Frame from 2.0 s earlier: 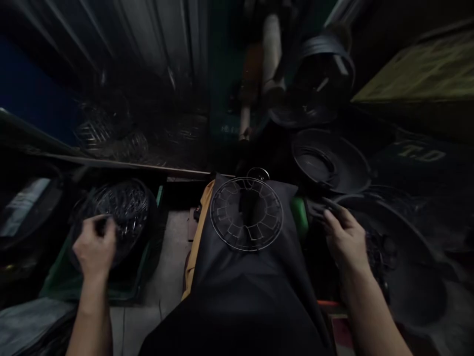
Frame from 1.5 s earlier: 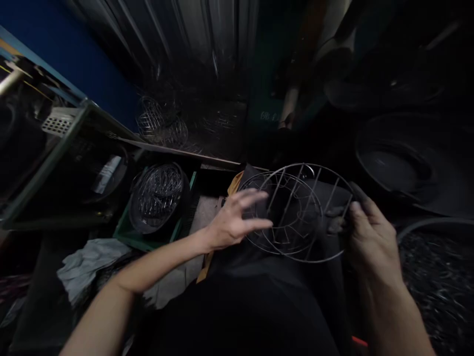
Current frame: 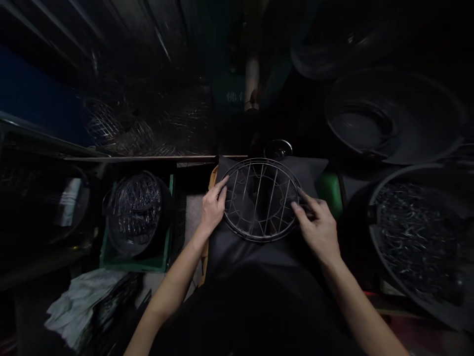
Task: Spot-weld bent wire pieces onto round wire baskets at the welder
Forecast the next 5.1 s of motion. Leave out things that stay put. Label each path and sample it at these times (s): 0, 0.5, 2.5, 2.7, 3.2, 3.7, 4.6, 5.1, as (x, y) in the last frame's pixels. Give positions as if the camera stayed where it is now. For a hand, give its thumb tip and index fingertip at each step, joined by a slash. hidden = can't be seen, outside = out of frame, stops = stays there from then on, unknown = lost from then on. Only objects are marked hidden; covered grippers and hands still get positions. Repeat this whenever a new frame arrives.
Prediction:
round wire basket frame: (261, 200) (266, 166) (268, 170) (270, 171) (263, 157) (262, 150) (266, 133) (266, 129)
round wire grate with parallel bars: (261, 198) (268, 184) (270, 179) (271, 180) hidden hidden hidden hidden
small bent wire piece: hidden hidden hidden hidden (272, 151) (263, 148) (261, 128) (259, 123)
left hand: (227, 188)/(230, 177) (226, 198)/(220, 182) (249, 179)/(257, 150) (250, 180)/(260, 150) (241, 170)/(255, 142) (236, 162)/(251, 131) (241, 141)/(252, 115) (239, 138)/(252, 113)
right hand: (294, 203)/(298, 189) (310, 191)/(310, 178) unknown

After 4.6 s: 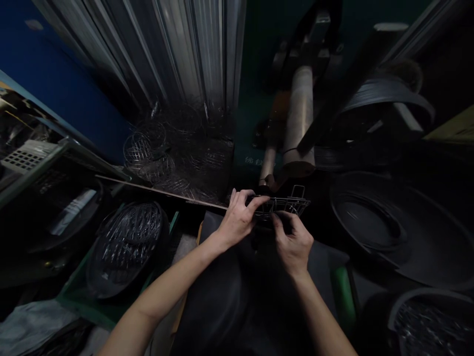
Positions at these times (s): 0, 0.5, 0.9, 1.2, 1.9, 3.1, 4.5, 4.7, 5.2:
round wire basket frame: (276, 208) (276, 203) (275, 201) (275, 201) (272, 197) (274, 197) (269, 249) (275, 249) (273, 253)
left hand: (253, 213)/(267, 197) (252, 210)/(267, 195) (253, 207)/(267, 192) (252, 206)/(266, 191) (250, 205)/(260, 194) (251, 208)/(258, 195) (249, 248)/(250, 220) (262, 253)/(266, 225) (247, 254)/(265, 232)
right hand: (274, 216)/(274, 215) (274, 214)/(274, 211) (273, 211)/(273, 208) (273, 209)/(273, 208) (276, 209)/(274, 205) (273, 208)/(272, 209) outside outside outside

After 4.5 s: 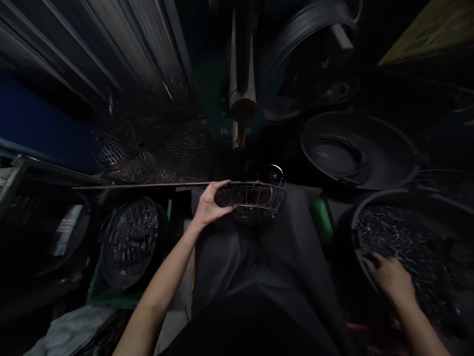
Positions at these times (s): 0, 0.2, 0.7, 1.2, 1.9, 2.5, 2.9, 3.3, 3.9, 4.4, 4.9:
round wire basket frame: (250, 200) (255, 198) (255, 202) (259, 185) (248, 169) (244, 159) (245, 157) (245, 159) (243, 155) (243, 154) (239, 162)
small bent wire piece: hidden hidden hidden (278, 191) (248, 171) (244, 161) (243, 159) (244, 160) (243, 159) (246, 159) hidden
left hand: (235, 205)/(229, 181) (246, 206)/(243, 181) (235, 210)/(244, 188) (237, 195)/(248, 175) (229, 183)/(237, 164) (227, 172)/(233, 154) (227, 169)/(233, 152) (227, 171)/(233, 154) (226, 166)/(233, 150) (229, 170)/(224, 150) (218, 179)/(214, 163)
right hand: (368, 256)/(366, 261) (382, 259)/(372, 269) (399, 259)/(415, 258) (279, 196)/(280, 198) (249, 176)/(250, 174) (246, 167)/(246, 166) (246, 165)/(245, 163) (246, 167)/(246, 164) (245, 163)/(245, 162) (253, 166)/(253, 161) unknown

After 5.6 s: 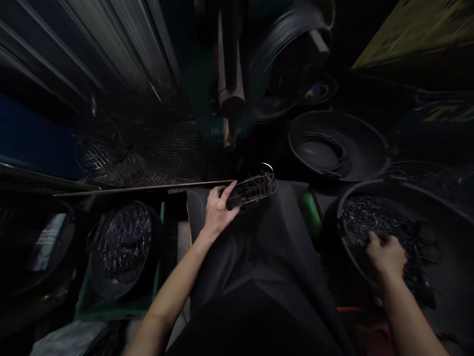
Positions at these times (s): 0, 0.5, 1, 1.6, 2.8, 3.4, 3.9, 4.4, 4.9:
round wire basket frame: (250, 190) (243, 189) (242, 189) (242, 198) (237, 160) (235, 154) (233, 153) (236, 164) (246, 197)
small bent wire piece: hidden (306, 224) (302, 227) (254, 192) (236, 162) (234, 156) (235, 156) hidden hidden
left hand: (233, 204)/(233, 180) (225, 198)/(220, 174) (226, 199)/(223, 176) (234, 209)/(246, 184) (218, 173)/(226, 155) (219, 165)/(225, 148) (218, 163)/(224, 148) (221, 178)/(223, 160) (234, 208)/(225, 184)
right hand: (368, 230)/(377, 238) (307, 220)/(306, 223) (303, 225)/(304, 222) (254, 196)/(256, 200) (236, 167)/(239, 166) (235, 161)/(237, 160) (235, 160)/(236, 160) (325, 191)/(329, 185) (342, 222)/(345, 234)

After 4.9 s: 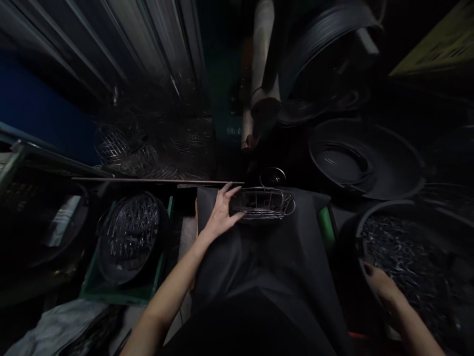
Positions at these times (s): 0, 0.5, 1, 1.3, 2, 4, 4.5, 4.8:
round wire basket frame: (261, 203) (260, 202) (260, 181) (259, 178) (252, 167) (257, 210) (259, 207) (252, 196)
small bent wire piece: hidden hidden (305, 233) (285, 190) (254, 167) hidden hidden hidden
left hand: (247, 212)/(240, 186) (237, 209)/(241, 184) (237, 194)/(244, 170) (236, 188)/(250, 168) (231, 178)/(246, 160) (255, 218)/(263, 189) (237, 218)/(241, 194) (228, 208)/(231, 187)

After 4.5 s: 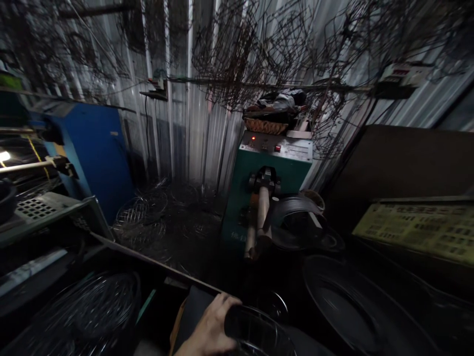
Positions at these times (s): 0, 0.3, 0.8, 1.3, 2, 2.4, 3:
round wire basket frame: (259, 331) (254, 310) (258, 308) (258, 299) (257, 273) (257, 267) (260, 266)
small bent wire piece: hidden hidden (295, 342) (260, 295) (257, 276) (257, 270) (257, 269)
left hand: (234, 341)/(242, 305) (228, 319)/(236, 290) (244, 317)/(244, 283) (248, 312)/(252, 285) (249, 285)/(251, 265) (250, 278)/(251, 259) (251, 274)/(249, 256)

